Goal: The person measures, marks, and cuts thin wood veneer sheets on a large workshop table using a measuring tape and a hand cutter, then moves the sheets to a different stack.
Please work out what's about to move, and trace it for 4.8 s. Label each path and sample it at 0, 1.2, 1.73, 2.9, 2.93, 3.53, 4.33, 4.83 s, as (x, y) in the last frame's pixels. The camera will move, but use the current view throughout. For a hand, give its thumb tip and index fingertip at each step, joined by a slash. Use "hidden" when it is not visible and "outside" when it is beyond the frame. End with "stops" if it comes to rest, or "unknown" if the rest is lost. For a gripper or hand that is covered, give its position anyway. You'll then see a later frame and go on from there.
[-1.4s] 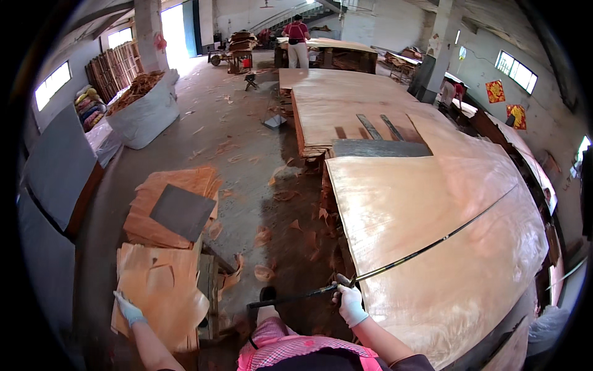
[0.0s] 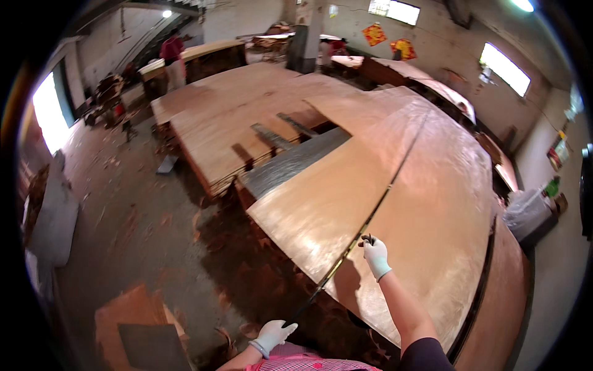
long black and yellow rod: (382, 199) (387, 195) (372, 197) (381, 195) (379, 195) (379, 195) (407, 187) (407, 187)
large thin veneer sheet: (394, 204) (394, 204) (386, 194) (387, 195) (386, 195) (392, 201) (441, 209) (438, 228)
small dark hand cutter: (368, 240) (363, 238) (290, 226) (306, 242) (307, 242) (324, 241) (455, 308) (457, 313)
left hand: (297, 326)/(286, 336) (310, 318)/(308, 327) (290, 333)/(284, 342) (295, 330)/(289, 333) (294, 330)/(289, 333) (295, 323)/(290, 330) (371, 314)/(372, 298) (340, 287)/(324, 270)
right hand: (363, 240)/(361, 237) (358, 240)/(358, 236) (271, 224)/(267, 206) (280, 243)/(273, 222) (280, 240)/(275, 221) (315, 243)/(318, 237) (456, 305)/(454, 303) (452, 336)/(447, 340)

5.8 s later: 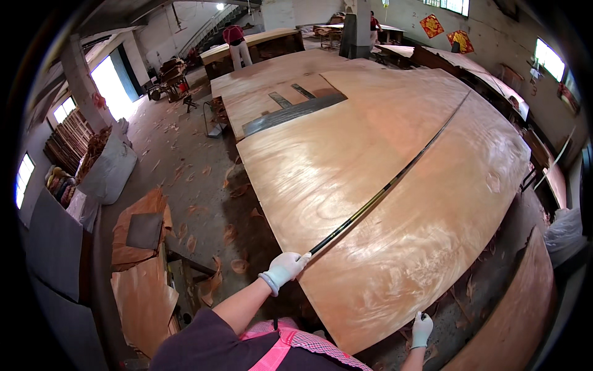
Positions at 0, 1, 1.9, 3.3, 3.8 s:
long black and yellow rod: (397, 178) (398, 181) (399, 184) (425, 169) (425, 169)
large thin veneer sheet: (394, 176) (400, 178) (396, 176) (415, 163) (415, 163)
small dark hand cutter: (423, 316) hidden hidden (531, 178) (532, 180)
long white tape strand: (556, 160) (556, 160) (556, 160) (557, 143) (562, 137)
left hand: (309, 254)/(299, 272) (305, 266)/(299, 280) (314, 271)/(307, 284) (358, 294)/(353, 276) (361, 291)/(353, 276)
right hand: (419, 311)/(417, 319) (415, 296)/(408, 306) (435, 298)/(434, 304) (530, 172)/(527, 174) (530, 165)/(526, 167)

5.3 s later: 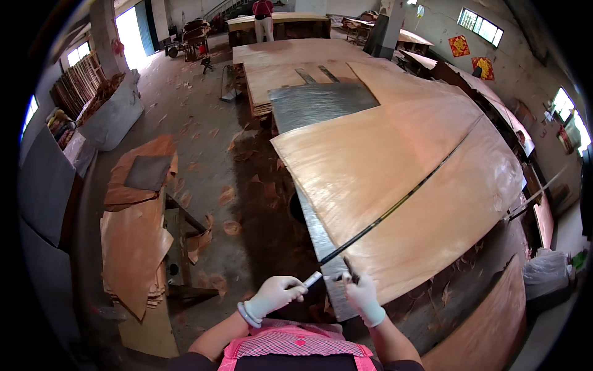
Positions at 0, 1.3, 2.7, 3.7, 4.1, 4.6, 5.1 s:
long black and yellow rod: (430, 175) (430, 175) (430, 175) (430, 175) (428, 174) (404, 160) (393, 140)
large thin veneer sheet: (417, 176) (417, 176) (417, 176) (417, 176) (389, 150) (384, 144) (392, 134)
small dark hand cutter: (351, 271) (303, 181) (277, 182) (340, 264) (336, 269) (313, 223) (328, 178)
short white tape strip: (312, 279) (275, 173) (295, 177) (292, 172) (292, 172) (292, 172) hidden
left hand: (302, 289)/(305, 291) (261, 173)/(266, 177) (289, 168)/(280, 168) (272, 162)/(271, 148) (285, 165)/(283, 170) (277, 153)/(277, 156) (292, 174)/(297, 165)
right hand: (347, 274)/(344, 258) (294, 178)/(301, 180) (278, 191)/(296, 179) (334, 268)/(358, 266) (333, 272)/(352, 273) (308, 227)/(326, 218) (318, 171)/(318, 177)

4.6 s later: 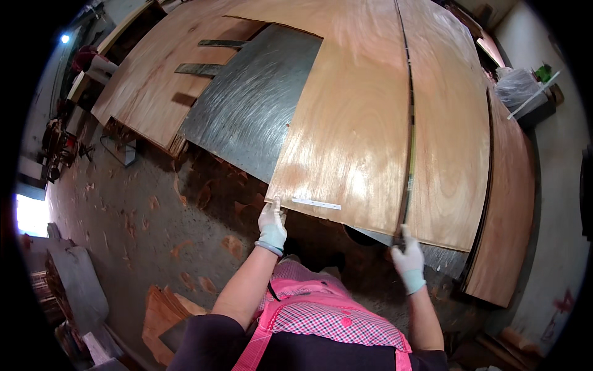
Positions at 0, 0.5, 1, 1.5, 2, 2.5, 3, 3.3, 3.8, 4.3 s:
long black and yellow rod: (411, 97) (381, 77) (336, 239) (343, 235) (398, 275) (470, 303) (511, 316) (528, 314) (532, 324) (531, 326)
large thin veneer sheet: (394, 97) (421, 97) (434, 100) (442, 100) (463, 112) (493, 148) (520, 178) (523, 190) (528, 221) (534, 236)
small dark hand cutter: (398, 241) (383, 193) (422, 224) (410, 245) (424, 240) (492, 282) (522, 296) (529, 301) (531, 313) (531, 314)
left hand: (277, 198)/(278, 198) (351, 226)/(345, 210) (343, 243)/(343, 244) (348, 250)/(349, 251) (398, 294)/(389, 294) (417, 283)/(414, 281) (439, 256)/(437, 263) (450, 246)/(451, 252) (462, 266)/(466, 263) (478, 278)/(478, 277)
right hand: (397, 248)/(404, 226) (368, 194)/(368, 196) (411, 222)/(411, 227) (404, 244)/(404, 243) (419, 233)/(413, 243) (492, 275)/(485, 286) (527, 286)/(526, 290) (533, 293)/(532, 293) (533, 307)/(530, 311) (531, 310)/(529, 313)

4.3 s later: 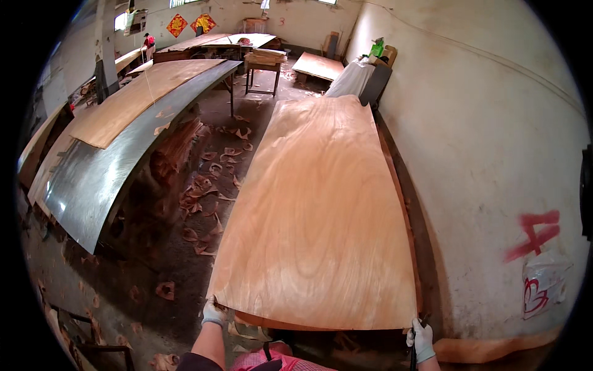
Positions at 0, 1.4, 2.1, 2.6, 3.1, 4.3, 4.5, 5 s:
long black and yellow rod: (413, 357) hidden hidden hidden hidden (404, 347) (402, 348) (393, 342)
large thin veneer sheet: (320, 204) (339, 229) (332, 235) (323, 243) (314, 257) (319, 265) (321, 257) (342, 243)
small dark hand cutter: (421, 326) (411, 323) (407, 326) (419, 320) hidden (403, 334) (404, 332) (390, 352)
left hand: (210, 294)/(214, 293) (267, 321)/(267, 322) (277, 325)/(272, 324) (269, 327)/(272, 325) (275, 325)/(275, 328) (265, 330)/(264, 334) (306, 327)/(300, 322) (323, 330)/(319, 321)
right hand: (415, 319)/(411, 326) (410, 317)/(409, 321) (407, 319)/(405, 320) (418, 311)/(418, 312) (412, 312)/(412, 321) (406, 323)/(404, 329) (404, 324)/(401, 329) (391, 343)/(390, 348)

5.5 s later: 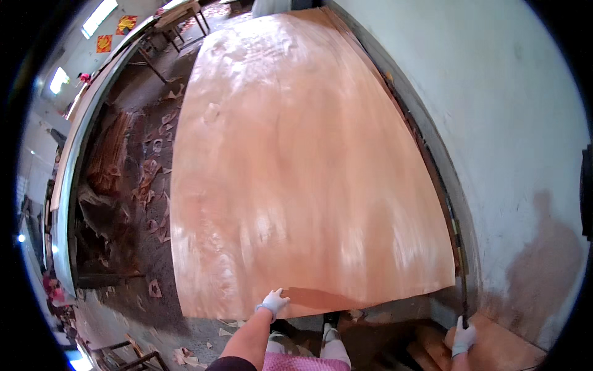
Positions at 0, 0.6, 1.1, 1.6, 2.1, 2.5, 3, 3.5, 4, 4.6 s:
long black and yellow rod: (428, 158) (265, 86) (140, 134) (73, 173) (68, 191) (67, 187) (58, 189) (56, 186) (56, 203) (55, 208)
large thin veneer sheet: (301, 162) (283, 66) stops
small dark hand cutter: (379, 323) (344, 296) (209, 280) (124, 253) (100, 242) (92, 232) (78, 246) (72, 196) (73, 193) (70, 186)
left hand: (290, 301)/(284, 289) outside outside (165, 369)/(168, 367) (148, 354)/(151, 353) (149, 362)/(152, 362) (76, 259)/(81, 255) (70, 255)/(73, 260) (72, 253)/(75, 257) (74, 251)/(76, 253)
right hand: (460, 320)/(462, 327) (342, 279)/(341, 293) (197, 259)/(205, 276) (114, 238)/(123, 251) (92, 226)/(97, 234) (86, 221)/(91, 230) (73, 236)/(78, 242) (70, 199)/(72, 200) (72, 194)/(73, 191) (69, 190)/(72, 193)

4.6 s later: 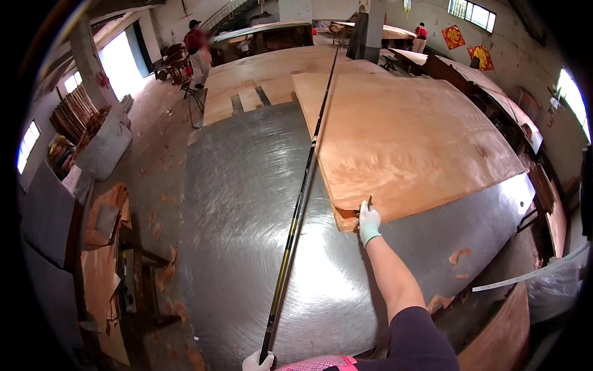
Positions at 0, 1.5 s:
long black and yellow rod: (310, 158) (292, 264)
large thin veneer sheet: (408, 137) (334, 221)
small dark hand cutter: (369, 204) outside
left hand: (271, 353)/(271, 357) (193, 362)/(190, 363)
right hand: (361, 203)/(357, 209) outside

